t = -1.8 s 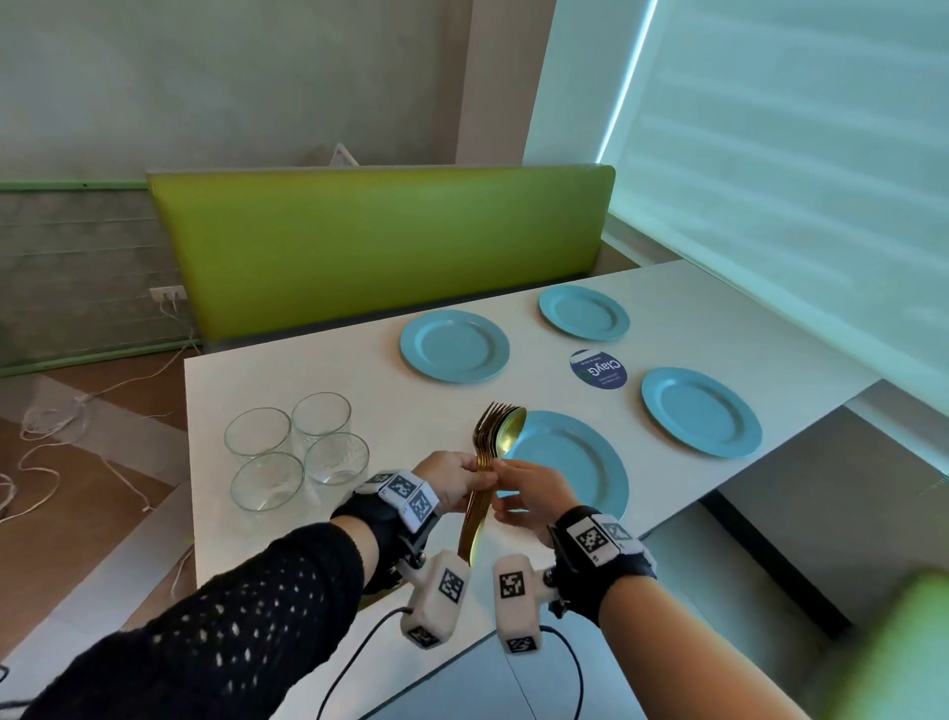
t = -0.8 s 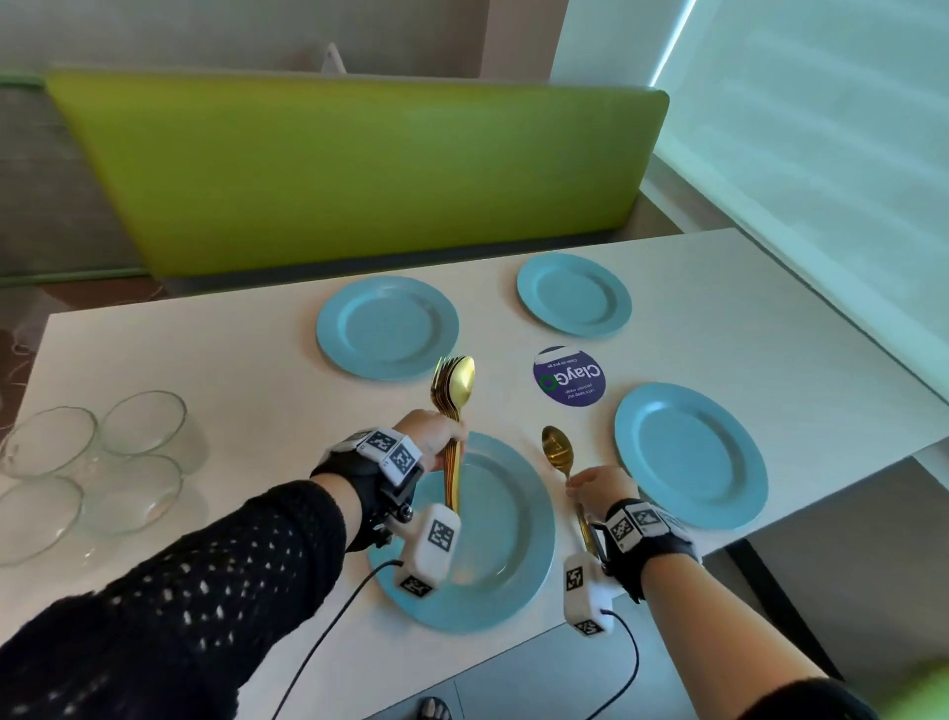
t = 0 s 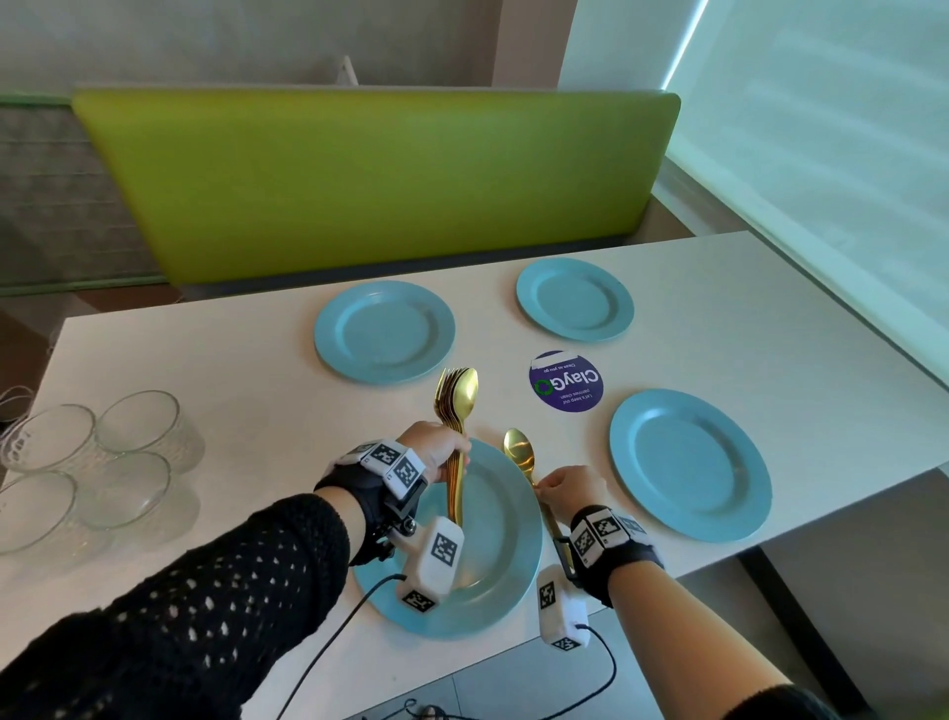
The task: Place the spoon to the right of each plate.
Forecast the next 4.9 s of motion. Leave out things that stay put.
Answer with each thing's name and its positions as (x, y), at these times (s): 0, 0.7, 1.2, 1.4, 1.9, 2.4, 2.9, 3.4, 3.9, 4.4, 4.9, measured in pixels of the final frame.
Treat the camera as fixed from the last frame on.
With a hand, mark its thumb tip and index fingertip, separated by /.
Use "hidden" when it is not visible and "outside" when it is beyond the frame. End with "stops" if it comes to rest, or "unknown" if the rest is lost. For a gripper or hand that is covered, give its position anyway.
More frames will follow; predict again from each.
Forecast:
bunch of gold forks and spoons: (455, 442) (504, 412) (576, 378) (584, 359) (582, 370) (583, 376) (590, 379) (576, 376) (517, 371) (500, 334) (473, 297)
gold spoon: hidden hidden (576, 385) (633, 374) (738, 434) (731, 445) (729, 444) (734, 427) stops
gold spoon: hidden hidden hidden hidden hidden hidden hidden hidden hidden (512, 360) (626, 274)
left hand: (463, 451)/(468, 447) (512, 428)/(516, 417) (580, 394)/(586, 379) (597, 373)/(597, 362) (593, 380)/(594, 370) (596, 385)/(593, 372) (601, 391)/(601, 377) (588, 391)/(589, 384) (530, 400)/(535, 394) (525, 347)/(506, 348) (494, 305)/(484, 307)
right hand: (531, 491)/(537, 501) (516, 415)/(507, 425) (585, 374)/(585, 378) (646, 364)/(646, 370) (752, 416)/(752, 421) (745, 435)/(748, 450) (762, 434)/(751, 443) (605, 361)/(589, 356) (532, 377)/(522, 376) (545, 341)/(535, 351) (635, 283)/(633, 293)

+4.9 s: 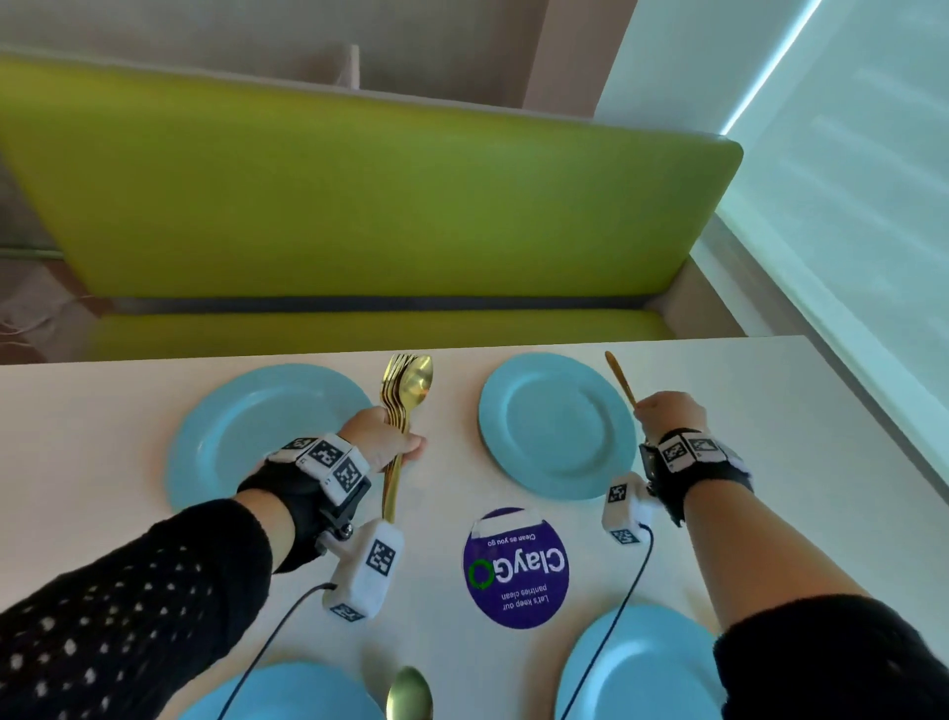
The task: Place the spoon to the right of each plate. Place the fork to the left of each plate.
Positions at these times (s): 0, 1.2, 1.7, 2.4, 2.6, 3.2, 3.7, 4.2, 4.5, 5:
bunch of gold forks and spoons: (399, 430) (414, 442) (390, 477) (239, 462) (240, 457) (259, 457) (250, 470) (240, 527) (256, 538) (249, 459)
gold spoon: (633, 401) (629, 405) (635, 421) stops
gold spoon: hidden hidden (400, 504) (391, 472) (404, 451) (392, 440) (384, 435) (372, 434) stops
gold fork: hidden hidden hidden hidden hidden hidden hidden (262, 539) (268, 568) (444, 458)
left hand: (425, 449)/(414, 444) (411, 459)/(426, 446) (413, 498)/(414, 506) (260, 469)/(254, 475) (253, 468)/(252, 472) (262, 472)/(271, 458) (250, 490)/(261, 474) (267, 559)/(267, 553) (276, 570)/(279, 578) (265, 465)/(263, 466)
right hand: (644, 416)/(639, 426) (637, 399)/(639, 408) (421, 482)/(406, 470) (392, 474)/(398, 473) (402, 455)/(426, 460) (390, 441)/(397, 451) (387, 438)/(390, 440) (268, 530)/(259, 515) (283, 548)/(283, 539) (445, 463)/(450, 468)

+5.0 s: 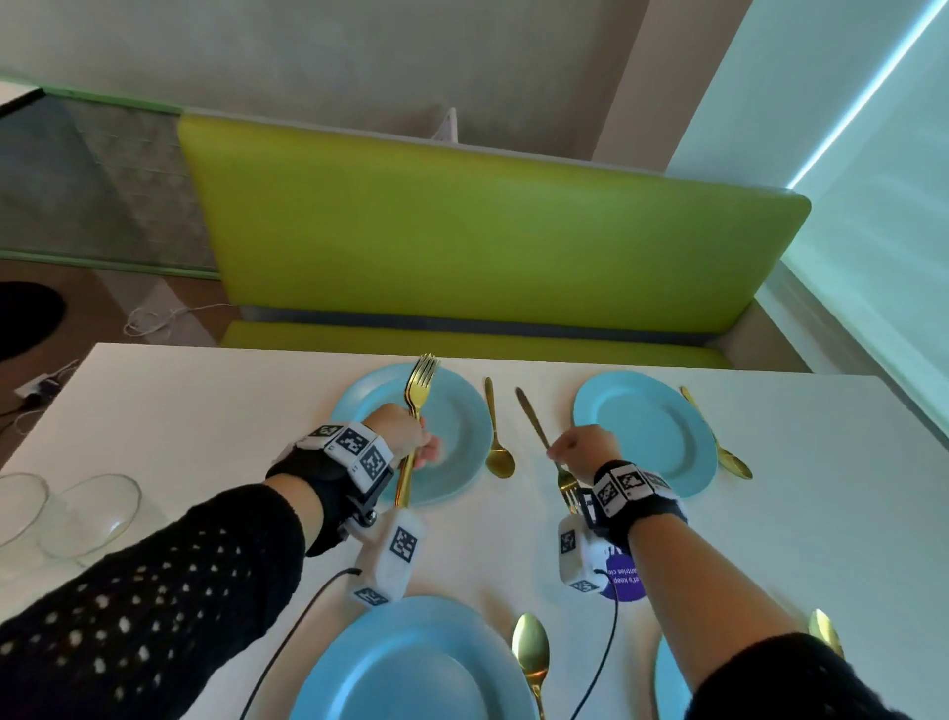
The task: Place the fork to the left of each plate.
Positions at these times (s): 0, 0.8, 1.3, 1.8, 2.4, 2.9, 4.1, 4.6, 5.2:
bunch of gold forks and spoons: (412, 426) (423, 425) (418, 429) (390, 468) (168, 509) (159, 415) (193, 400) (206, 443) (327, 635)
gold fork: (550, 448) (559, 435) (565, 431) stops
gold fork: hidden hidden hidden (406, 469) (190, 547) (311, 469) (320, 431) stops
left hand: (420, 433)/(425, 432) (436, 427)/(438, 428) (429, 432)/(433, 433) (398, 478)/(402, 475) (192, 524)/(177, 532) (154, 433)/(176, 410) (191, 409)/(210, 388) (208, 455)/(227, 431) (327, 664)/(361, 619)
right hand: (554, 451)/(555, 458) (560, 441)/(573, 446) (562, 433)/(581, 439) (426, 461)/(426, 448) (207, 542)/(212, 539) (298, 475)/(311, 482) (318, 438)/(323, 439) (256, 431)/(263, 459) (347, 641)/(338, 660)

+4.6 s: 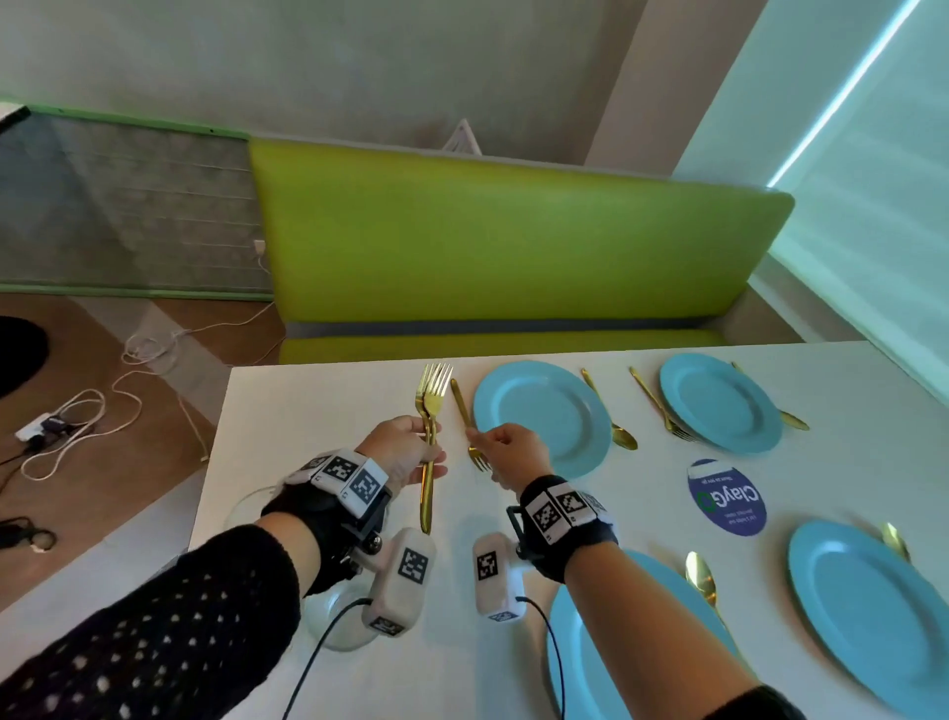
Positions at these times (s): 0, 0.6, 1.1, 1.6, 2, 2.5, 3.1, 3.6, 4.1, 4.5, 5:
bunch of gold forks and spoons: (430, 442) (609, 579) hidden hidden hidden hidden hidden hidden hidden hidden hidden
gold fork: hidden (638, 588) (817, 646) (785, 642) (796, 629) (807, 630) (811, 639) stops
gold fork: hidden hidden (718, 596) (722, 604) (719, 607) (726, 627) (711, 669) outside outside outside outside
left hand: (436, 452)/(443, 431) (620, 598)/(629, 563) (689, 584)/(696, 558) (691, 591)/(685, 563) (684, 595)/(681, 567) (688, 606)/(692, 585) (669, 604)/(682, 614) (515, 652)/(533, 651) (481, 659)/(489, 665) (476, 660)/(484, 663) (465, 663)/(478, 669)
right hand: (468, 428)/(485, 451) (633, 578)/(643, 590) (802, 648)/(814, 663) (784, 643)/(776, 638) (792, 634)/(817, 626) (795, 625)/(824, 619) (658, 625)/(674, 646) (560, 703)/outside (520, 717)/(527, 709) (526, 717)/(534, 710) (533, 702)/(571, 695)

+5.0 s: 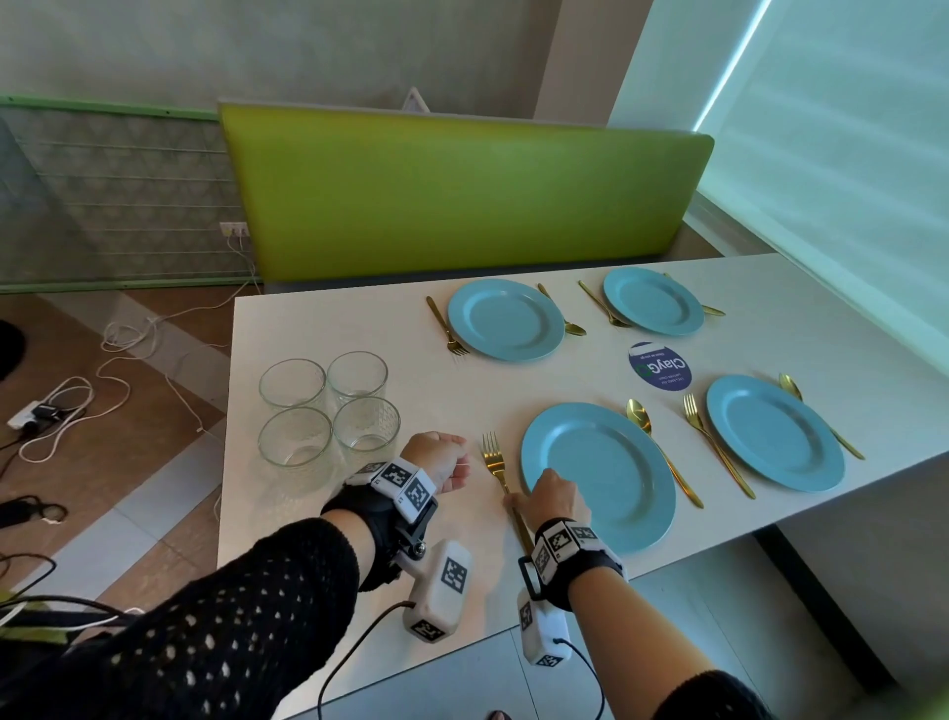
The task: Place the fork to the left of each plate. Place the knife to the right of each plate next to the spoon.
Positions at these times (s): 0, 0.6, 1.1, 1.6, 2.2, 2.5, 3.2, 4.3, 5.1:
bunch of gold knives: (351, 558) (351, 558) (351, 558) (351, 558) (339, 563) (337, 557) (349, 539) (400, 536) (420, 479)
left hand: (457, 452)/(466, 445) (459, 458)/(469, 452) (444, 482)/(450, 482) (347, 600)/(327, 546) (301, 562)/(309, 553) (307, 564)/(313, 544) (320, 551)/(326, 529) (406, 541)/(409, 532) (427, 474)/(430, 472)
right hand: (512, 494)/(540, 491) (519, 492)/(550, 490) (522, 485)/(554, 486) (470, 539)/(500, 530) (434, 590)/(453, 582) (421, 585)/(438, 577) (414, 568)/(429, 563) (409, 540)/(401, 552) (478, 507)/(474, 494)

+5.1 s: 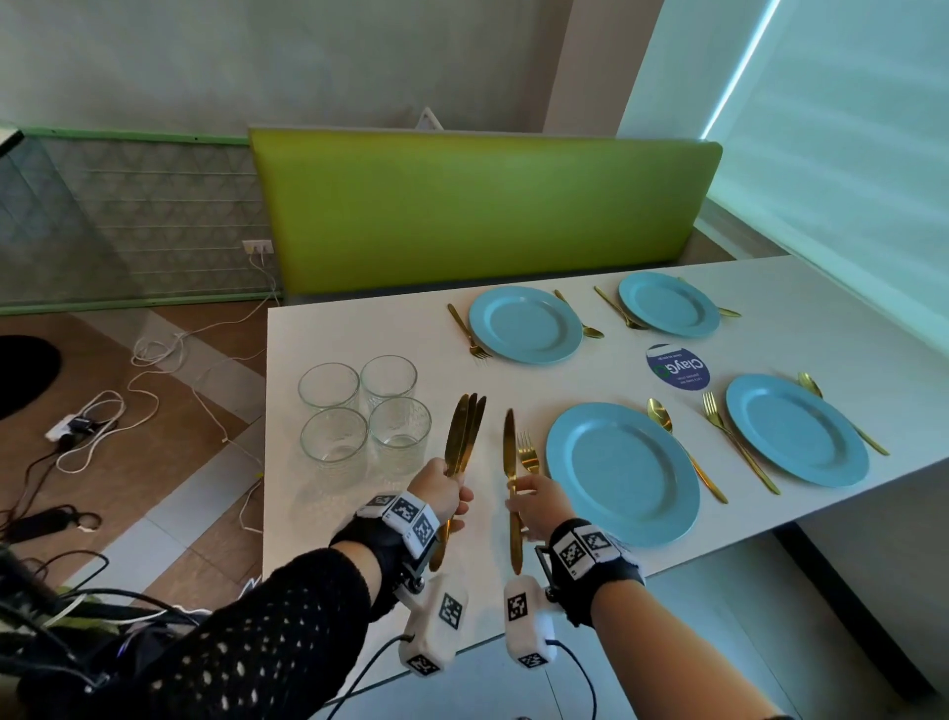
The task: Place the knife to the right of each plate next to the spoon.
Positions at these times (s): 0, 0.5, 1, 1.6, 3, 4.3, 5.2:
bunch of gold knives: (452, 475) (451, 472) (455, 474) (448, 475) (454, 473) (466, 470) (529, 462)
gold knife: (512, 487) (514, 496) (517, 499) (522, 485) (524, 485) (528, 490) (533, 496)
left hand: (459, 470)/(461, 469) (457, 468)/(462, 467) (460, 475)/(464, 471) (455, 474)/(451, 468) (460, 473)/(462, 469) (464, 473)/(478, 483) (542, 481)/(547, 476)
right hand: (508, 503)/(502, 491) (521, 506)/(517, 508) (524, 516)/(519, 518) (531, 503)/(523, 503) (572, 494)/(567, 499) (541, 517)/(537, 520) (560, 470)/(561, 478)

